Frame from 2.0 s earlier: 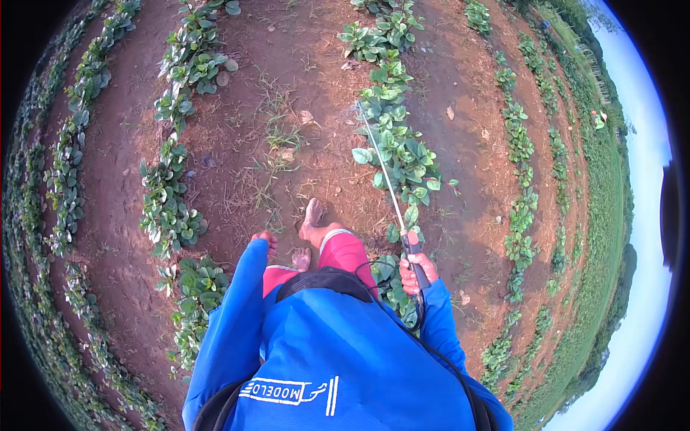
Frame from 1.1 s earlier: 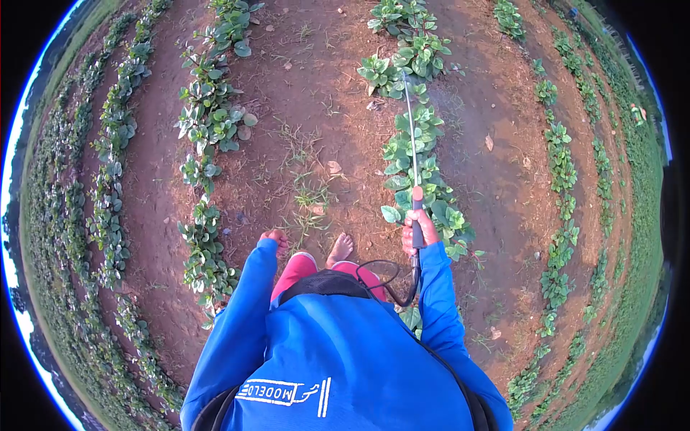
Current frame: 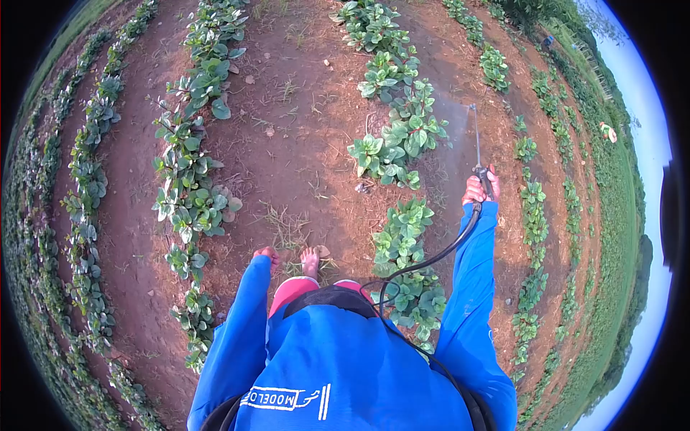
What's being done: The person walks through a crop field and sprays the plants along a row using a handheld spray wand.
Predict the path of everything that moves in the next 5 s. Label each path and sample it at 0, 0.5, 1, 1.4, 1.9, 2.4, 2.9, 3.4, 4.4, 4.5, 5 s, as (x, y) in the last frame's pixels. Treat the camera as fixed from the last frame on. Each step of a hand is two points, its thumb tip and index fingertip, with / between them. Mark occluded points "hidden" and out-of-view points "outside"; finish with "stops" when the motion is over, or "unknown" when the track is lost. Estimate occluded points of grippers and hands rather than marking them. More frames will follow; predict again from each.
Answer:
metal spray wand with black and red handle: (479, 157) (458, 111) (399, 81) (417, 33) (366, 35) outside outside outside outside outside outside
left hand: (272, 251)/(277, 256) (263, 226)/(268, 232) (282, 159)/(286, 165) (273, 124)/(277, 131) (269, 112)/(272, 117) (266, 54)/(270, 59) (265, 51)/(267, 55) (285, 12)/(286, 16) outside outside outside
right hand: (492, 171)/(480, 180) (471, 143)/(462, 149) (408, 111)/(406, 119) (415, 51)/(413, 58) (378, 58)/(377, 62) outside outside outside outside outside outside

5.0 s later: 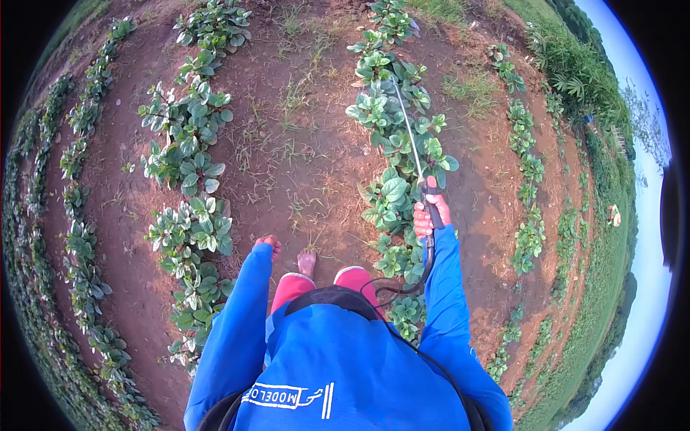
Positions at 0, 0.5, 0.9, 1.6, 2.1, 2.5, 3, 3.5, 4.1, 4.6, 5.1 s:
metal spray wand with black and red handle: (417, 159) (430, 144) (397, 64) (406, 37) outside outside outside outside outside outside outside
left hand: (275, 238)/(279, 245) (261, 233)/(266, 238) (272, 144)/(276, 152) (268, 123)/(271, 130) (285, 51)/(287, 57) (276, 43)/(277, 47) (290, 22)/(292, 26) outside (286, 6)/(289, 9) (286, 8)/(291, 12) (269, 17)/(274, 20)
right hand: (431, 197)/(425, 208) (440, 182)/(431, 191) (409, 96)/(405, 103) (412, 62)/(409, 68) outside outside outside outside outside outside outside

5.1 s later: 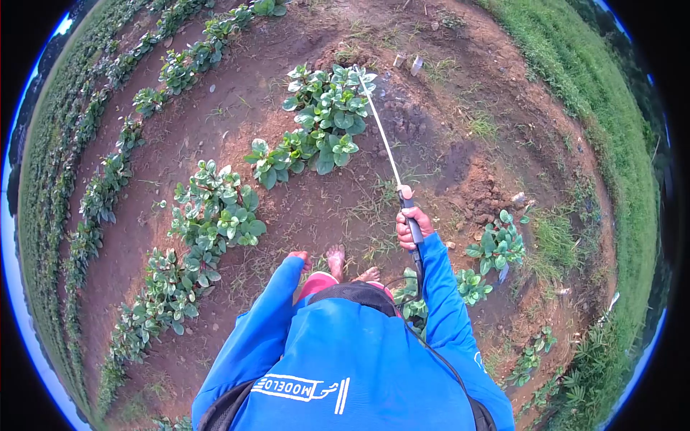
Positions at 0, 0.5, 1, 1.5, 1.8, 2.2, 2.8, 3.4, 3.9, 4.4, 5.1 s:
metal spray wand with black and red handle: (392, 164) (296, 107) (347, 111) (386, 171) (411, 185) (373, 167) (233, 172) (294, 237) (190, 240) (254, 255) (238, 235)
left hand: (306, 254)/(309, 262) (268, 264)/(273, 268) (274, 277)/(279, 281) (311, 236)/(316, 243) (325, 227)/(331, 235) (320, 274)/(327, 278) (324, 302)/(332, 303) (316, 291)/(326, 293) (295, 308)/(305, 308) (296, 313)/(307, 313) (287, 294)/(297, 292)
right hand: (407, 210)/(403, 220) (311, 122)/(316, 134) (369, 138)/(367, 151) (450, 229)/(452, 235) (482, 224)/(482, 227) (427, 186)/(434, 187) (258, 170)/(270, 179) (357, 226)/(362, 222) (221, 241)/(232, 238) (295, 223)/(297, 208) (275, 198)/(274, 183)

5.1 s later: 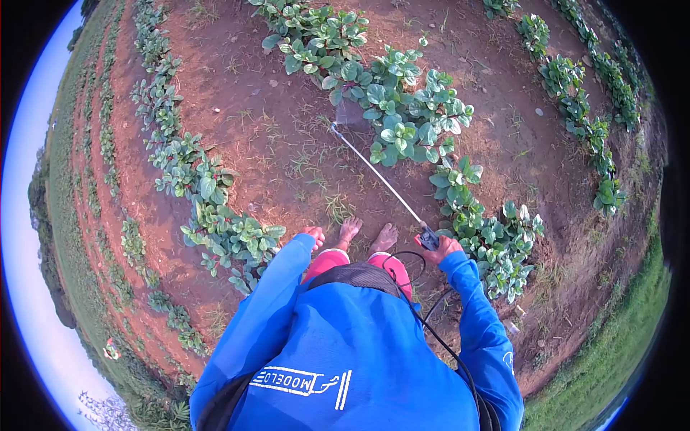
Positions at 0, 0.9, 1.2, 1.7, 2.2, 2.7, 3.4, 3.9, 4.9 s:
metal spray wand with black and red handle: (392, 191) (392, 69) (301, 70) (258, 42) (248, 25) (233, 51) outside outside outside
left hand: (320, 229)/(322, 238) (295, 229)/(299, 237) (271, 188)/(277, 197) (254, 191)/(260, 199) (249, 196)/(255, 203) (238, 162)/(244, 168) (214, 109)/(218, 113) (212, 96)/(217, 99) (194, 83)/(198, 85)
right hand: (427, 254)/(442, 248) (414, 112)/(414, 127) (329, 111)/(334, 122) (279, 56)/(280, 69) (270, 33)/(267, 47) (246, 66)/(255, 69) outside outside outside

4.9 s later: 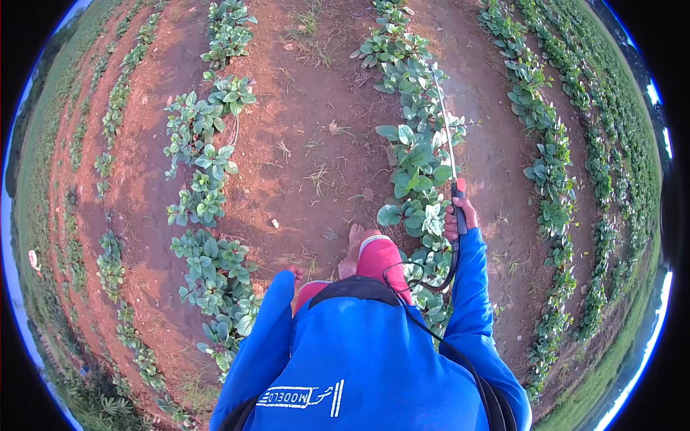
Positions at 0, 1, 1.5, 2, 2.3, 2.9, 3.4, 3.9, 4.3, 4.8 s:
metal spray wand with black and red handle: (452, 157) (459, 49) (407, 43) (390, 2) outside outside outside outside outside outside
left hand: (297, 264)/(302, 272) (287, 154)/(291, 163) (286, 153)/(289, 159) (291, 85)/(293, 92) (276, 76)/(278, 83) (274, 55)/(278, 58) (283, 8)/(285, 11) (278, 12)/(279, 16) outside/(289, 2) outside
right hand: (458, 198)/(454, 211) (470, 64)/(461, 69) (411, 68)/(412, 77) (394, 16)/(393, 20) outside outside outside outside outside outside

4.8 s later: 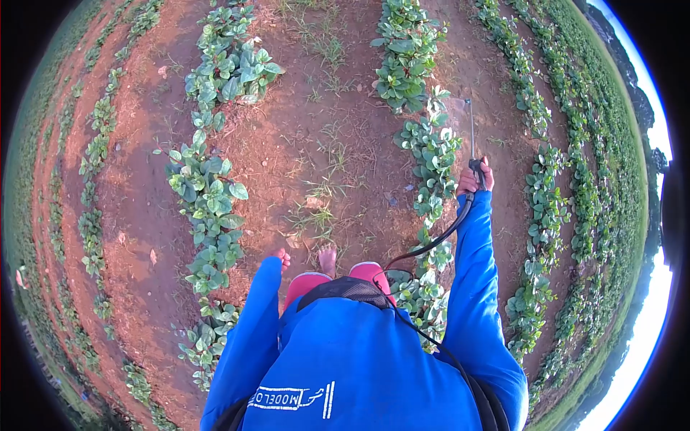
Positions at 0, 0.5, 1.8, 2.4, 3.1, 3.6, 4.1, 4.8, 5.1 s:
metal spray wand with black and red handle: (472, 149) (453, 116) (453, 18) outside outside outside outside outside outside
left hand: (283, 248)/(288, 258) (271, 240)/(273, 241) (265, 128)/(267, 136) (273, 58)/(274, 64) (281, 39)/(282, 44) (309, 6)/(309, 11) (318, 5)/(318, 8) outside outside
right hand: (487, 163)/(477, 174) (465, 141)/(456, 151) (465, 27)/(455, 30) (396, 8)/(392, 12) outside outside outside outside outside

